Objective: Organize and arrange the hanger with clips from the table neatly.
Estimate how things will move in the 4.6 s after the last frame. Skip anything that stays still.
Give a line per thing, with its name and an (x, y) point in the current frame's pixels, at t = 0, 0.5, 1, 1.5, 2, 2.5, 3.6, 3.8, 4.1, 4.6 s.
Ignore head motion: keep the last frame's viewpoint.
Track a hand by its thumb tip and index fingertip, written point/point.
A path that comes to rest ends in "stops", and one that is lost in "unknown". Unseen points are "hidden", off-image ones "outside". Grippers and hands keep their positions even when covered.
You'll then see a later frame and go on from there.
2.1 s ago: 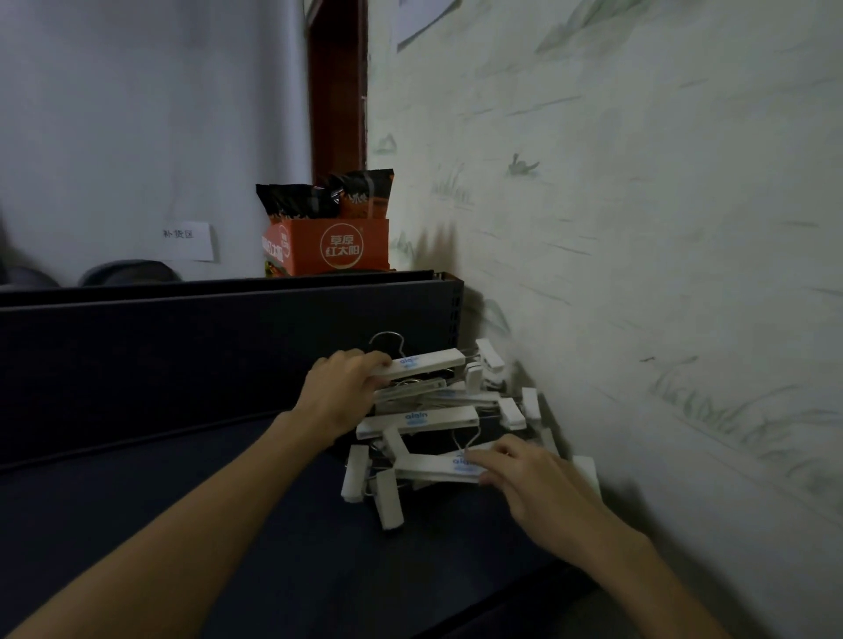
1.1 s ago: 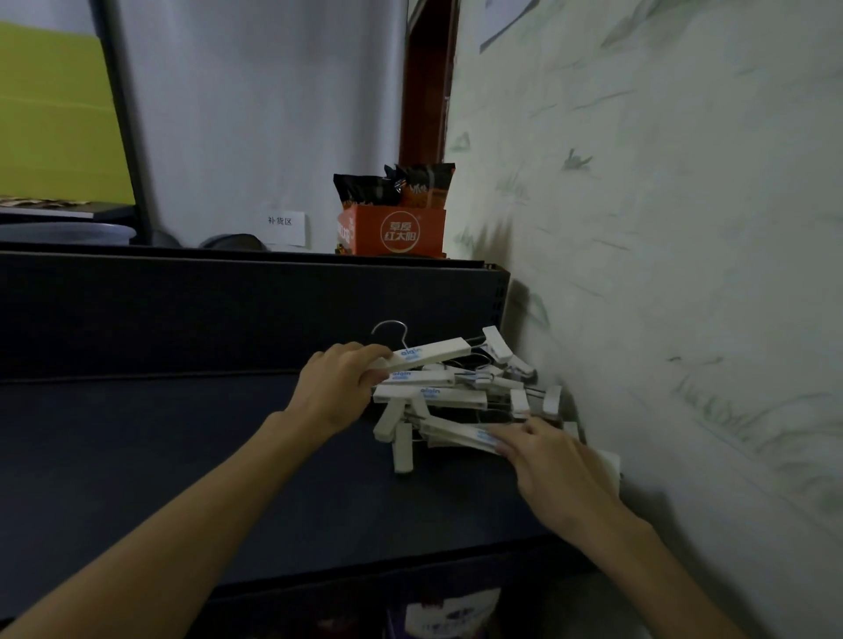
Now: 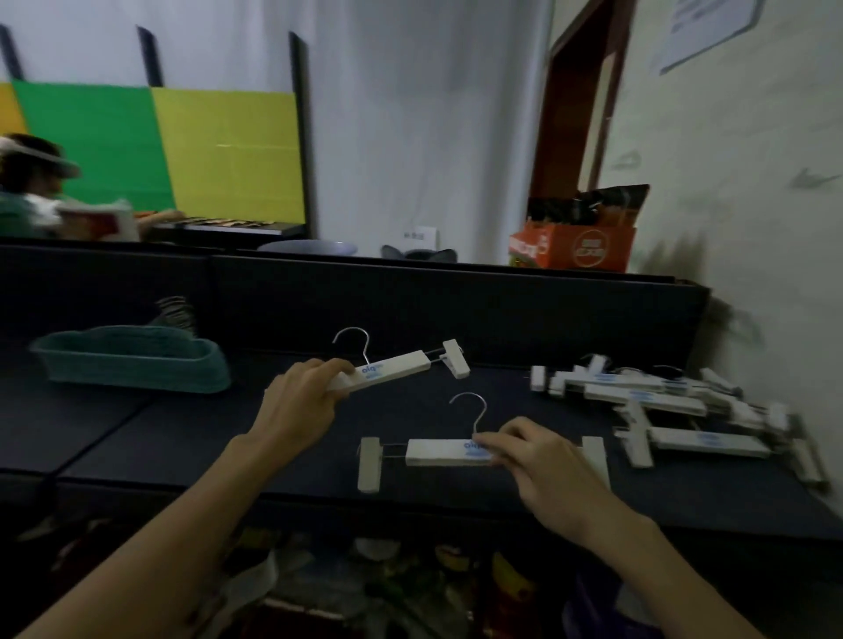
white clip hanger: (373, 373) (280, 400) (326, 392) (339, 384) (336, 378) (323, 371) stops
white clip hanger: (476, 452) (371, 475) (395, 431) (380, 428) (362, 433) (359, 422) (320, 390) (313, 389) stops
left hand: (343, 388)/(352, 362) (231, 414)/(247, 390) (293, 397)/(307, 379) (303, 380)/(316, 367) (306, 365)/(312, 358) (280, 346)/(293, 339) (183, 345)/(192, 326) (224, 361)/(235, 339) (326, 406)/(344, 381) (557, 482)/(565, 444)
right hand: (493, 451)/(467, 421) (376, 487)/(345, 454) (396, 431)/(374, 408) (377, 425)/(356, 401) (349, 426)/(332, 404) (344, 425)/(322, 396) (288, 382)/(299, 351) (306, 382)/(335, 347) (422, 446)/(470, 404) (759, 596)/(815, 546)

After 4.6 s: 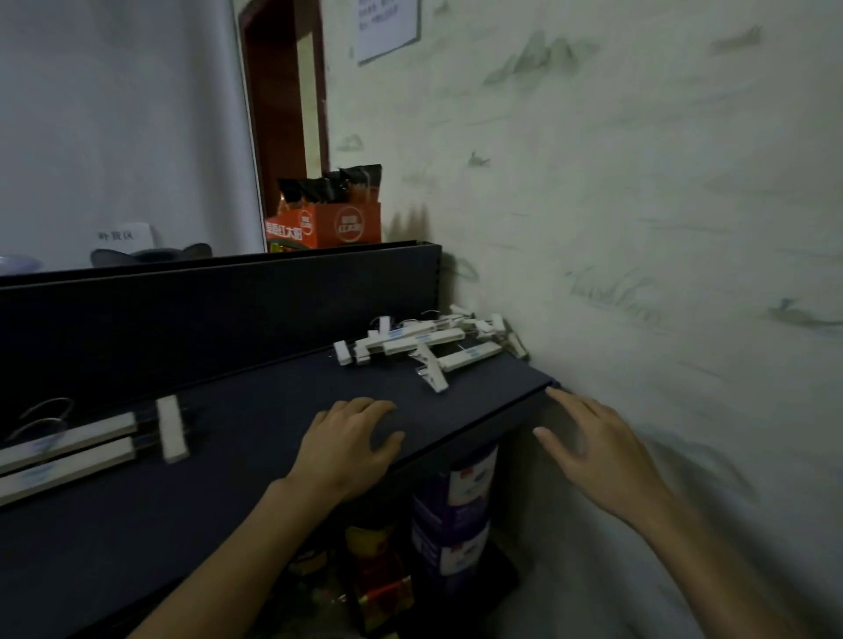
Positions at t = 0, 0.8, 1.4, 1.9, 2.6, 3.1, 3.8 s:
white clip hanger: hidden (402, 328) (404, 332) (399, 316) (407, 323) (410, 337) (151, 484)
white clip hanger: (470, 354) (470, 354) (467, 358) (466, 358) (486, 369) (503, 396) (352, 492)
left hand: (404, 426)/(398, 394) (392, 330)/(392, 319) (406, 327)/(408, 321) (393, 317)/(402, 299) (407, 326)/(411, 306) (409, 341)/(410, 317) (132, 505)/(147, 449)
right hand: (536, 430)/(548, 387) (484, 361)/(476, 338) (474, 367)/(458, 345) (472, 360)/(451, 342) (497, 379)/(476, 356) (512, 403)/(491, 382) (370, 503)/(330, 475)

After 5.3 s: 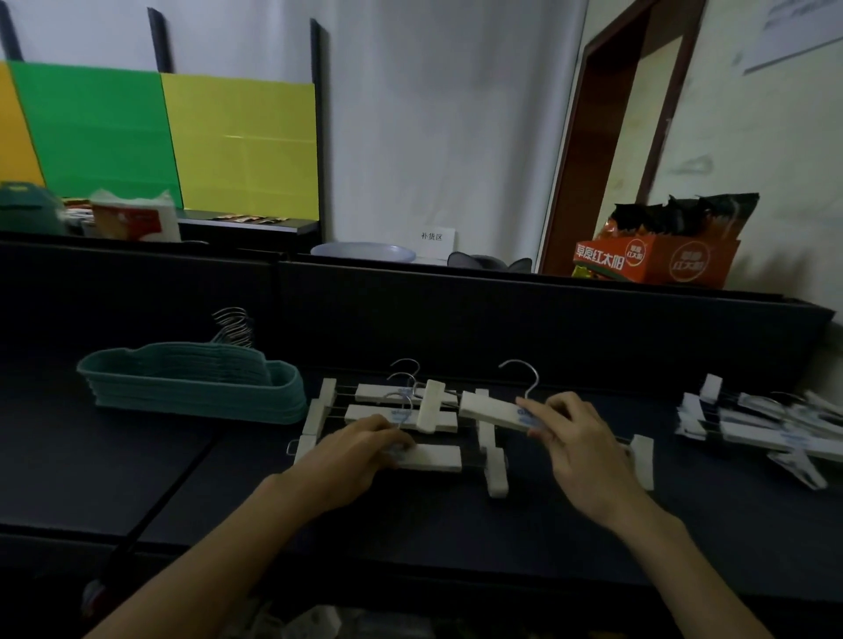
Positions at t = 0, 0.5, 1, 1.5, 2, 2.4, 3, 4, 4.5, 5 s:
white clip hanger: (526, 418) (498, 434) (508, 448) (463, 480) (376, 499) (384, 489) (379, 477) stops
left hand: (393, 455)/(419, 436) (381, 449)/(401, 424) (391, 442)/(415, 417) (314, 435)/(336, 405) (222, 463)/(247, 427) (245, 457)/(265, 422) (240, 449)/(255, 407) (794, 623)/(754, 548) (835, 535)/(803, 486) (781, 438)/(784, 414)
right hand: (535, 429)/(519, 395) (504, 447)/(490, 410) (514, 457)/(501, 419) (473, 482)/(457, 438) (385, 503)/(374, 465) (394, 490)/(379, 457) (388, 487)/(376, 442) outside outside outside

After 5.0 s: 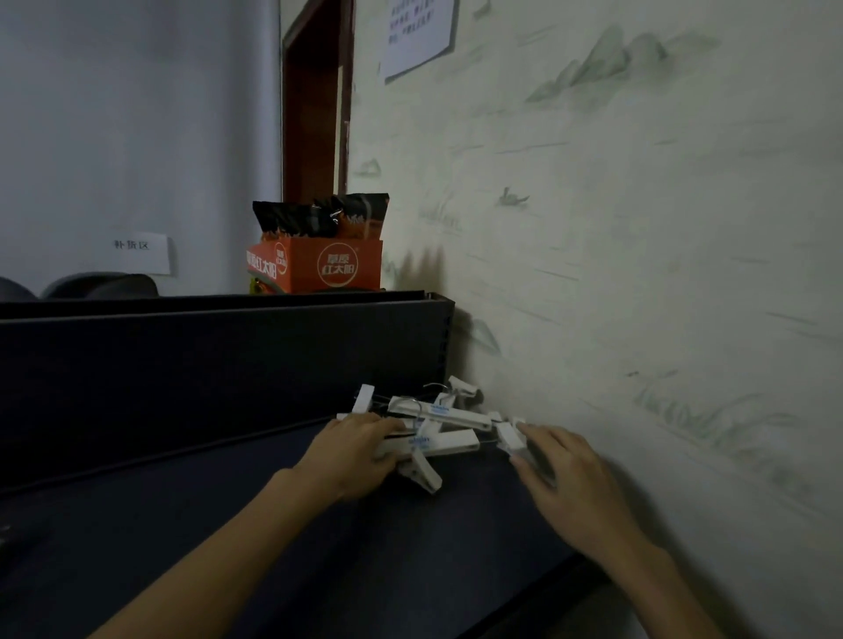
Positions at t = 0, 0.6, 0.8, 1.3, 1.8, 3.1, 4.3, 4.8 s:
white clip hanger: (421, 444) (420, 426) (409, 418) (361, 393) (347, 380) (132, 496) (173, 482) (188, 482)
white clip hanger: (440, 412) (440, 412) (440, 412) (440, 412) (437, 411) (336, 508) (307, 425) (310, 417)
left hand: (400, 449)/(407, 418) (399, 430)/(416, 400) (391, 426)/(404, 393) (344, 405)/(352, 371) (324, 398)/(337, 363) (86, 538)/(95, 475) (153, 496)/(176, 446) (168, 494)/(182, 451)
right hand: (515, 457)/(519, 422) (511, 405)/(507, 377) (512, 401)/(508, 376) (473, 401)/(478, 365) (442, 418)/(431, 401) (354, 512)/(320, 482) (326, 437)/(303, 404) (326, 428)/(304, 398)

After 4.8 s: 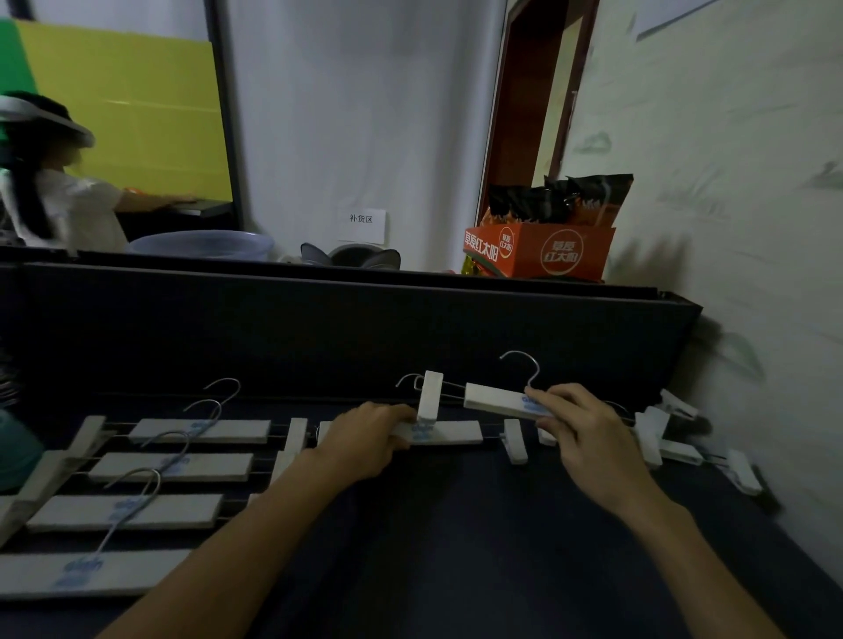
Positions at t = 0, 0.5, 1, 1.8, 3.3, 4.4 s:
white clip hanger: (531, 406) (551, 424) (482, 480) (414, 469) stops
white clip hanger: (655, 420) (655, 420) (655, 420) (655, 420) (655, 420) (672, 433)
left hand: (408, 437)/(418, 404) (407, 432)/(416, 404) (313, 435)/(312, 397) (223, 467)/(227, 425) (574, 455)/(563, 418) (556, 396)/(554, 368)
right hand: (545, 420)/(527, 386) (561, 440)/(542, 404) (489, 481)/(465, 443) (421, 470)/(406, 439) (780, 515)/(767, 469) (682, 437)/(655, 411)

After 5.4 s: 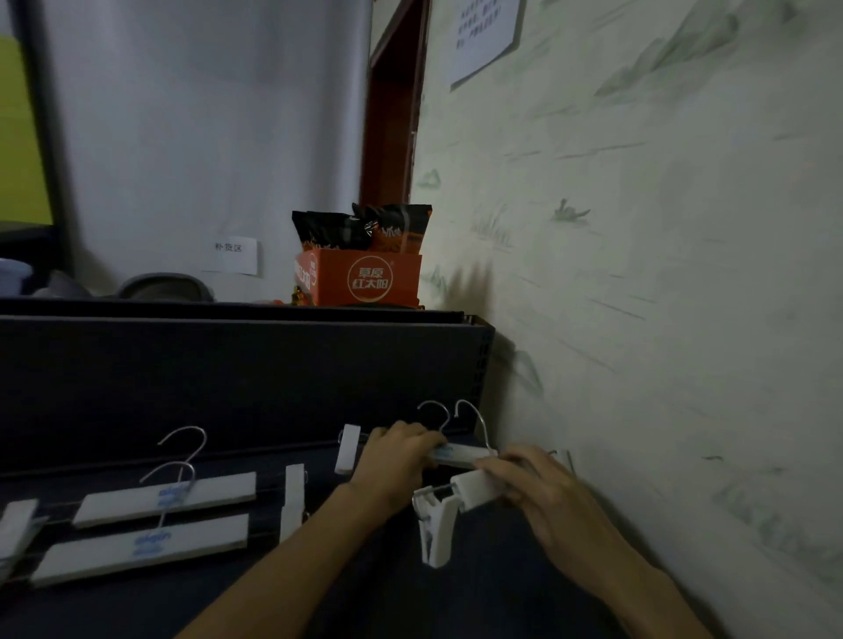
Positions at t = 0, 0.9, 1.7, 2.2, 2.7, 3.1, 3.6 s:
white clip hanger: (495, 481) (265, 543) outside (87, 629) (75, 637) outside outside
white clip hanger: (444, 453) (24, 498) outside outside outside outside outside
left hand: (431, 453)/(448, 429) (1, 529)/(34, 468) outside outside outside outside outside
right hand: (507, 491)/(475, 456) (285, 580)/(220, 506) outside/(71, 611) (69, 635)/(72, 574) (68, 638)/(74, 550) (270, 544)/(290, 479) (318, 581)/(334, 521)

